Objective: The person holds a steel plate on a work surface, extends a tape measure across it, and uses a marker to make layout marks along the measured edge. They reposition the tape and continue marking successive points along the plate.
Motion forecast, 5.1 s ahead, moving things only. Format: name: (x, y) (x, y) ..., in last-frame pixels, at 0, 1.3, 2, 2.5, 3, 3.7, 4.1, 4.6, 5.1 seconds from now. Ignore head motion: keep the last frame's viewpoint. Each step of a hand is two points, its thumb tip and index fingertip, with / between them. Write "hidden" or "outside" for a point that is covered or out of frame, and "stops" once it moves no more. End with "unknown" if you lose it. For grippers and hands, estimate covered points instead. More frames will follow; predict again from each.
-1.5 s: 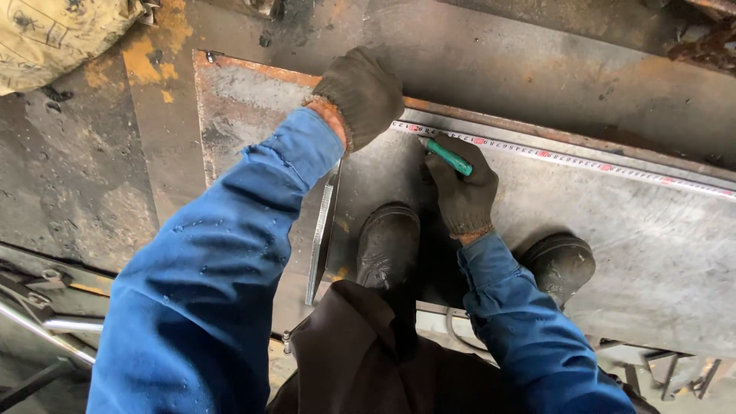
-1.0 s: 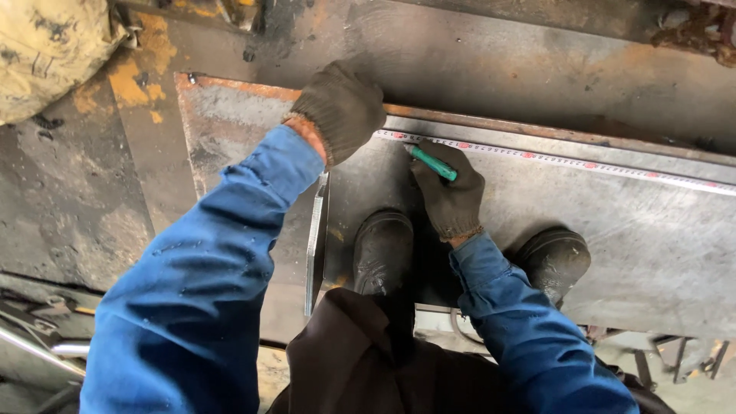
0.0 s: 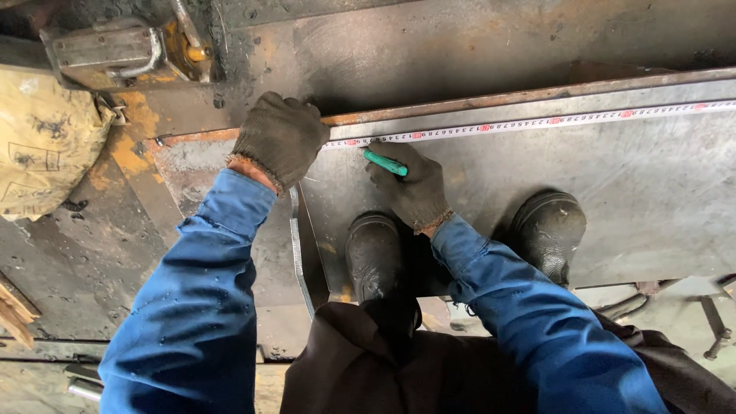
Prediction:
green marker pen: (384, 162) (380, 169) (387, 164) (386, 169) (376, 170) (374, 165) (369, 161) stops
white tape measure: (523, 124) (487, 137) (508, 129) (464, 129) (379, 124) (473, 131) (469, 126) (471, 122) (481, 121)
left hand: (309, 135)/(310, 131) (301, 136)/(308, 134) (317, 143)/(314, 136) (306, 133)/(300, 131) (275, 127)/(264, 129) (301, 124)/(299, 124) (297, 117)/(295, 117) (301, 117)/(307, 114) (298, 121)/(302, 118)
right hand: (374, 168)/(375, 147) (370, 173)/(373, 154) (376, 167)/(378, 149) (376, 173)/(377, 153) (361, 174)/(365, 156) (360, 170)/(363, 151) (355, 166)/(358, 148) (355, 161)/(357, 142) (352, 164)/(354, 142)

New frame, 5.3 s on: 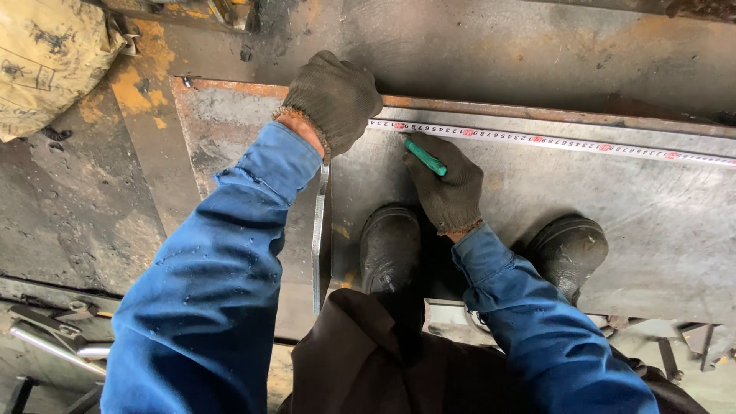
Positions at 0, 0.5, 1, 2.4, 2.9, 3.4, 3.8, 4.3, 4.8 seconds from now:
white tape measure: (543, 140) (552, 138) (561, 136) (551, 139) (553, 135) (527, 141) (540, 141) stops
left hand: (357, 105)/(362, 102) (359, 108)/(363, 107) (354, 115)/(357, 112) (352, 110)/(350, 102) (357, 106)/(354, 105) (371, 102)/(372, 104) (370, 97)/(372, 87) (357, 101)/(359, 99) (358, 104)/(363, 100)

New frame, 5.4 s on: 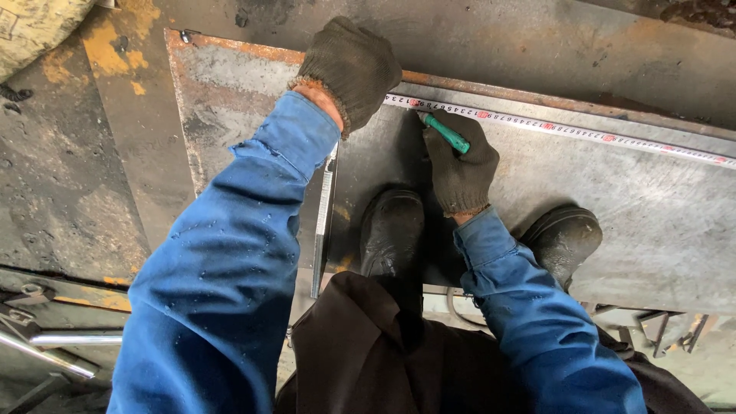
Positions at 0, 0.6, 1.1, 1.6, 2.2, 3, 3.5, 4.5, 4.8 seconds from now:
green marker pen: (444, 132) (443, 131) (446, 131) (441, 137) (440, 132) (524, 114) (534, 108) (527, 107) (528, 108)
white tape measure: (550, 127) (549, 125) (555, 125) (552, 124) (549, 125) (561, 127) (601, 131) (592, 128) (590, 129)
right hand: (431, 132)/(436, 117) (431, 130)/(437, 117) (434, 131)/(441, 119) (426, 139)/(435, 124) (426, 132)/(436, 116) (506, 118)/(524, 91) (524, 116)/(523, 93) (512, 122)/(518, 91) (509, 125)/(517, 90)

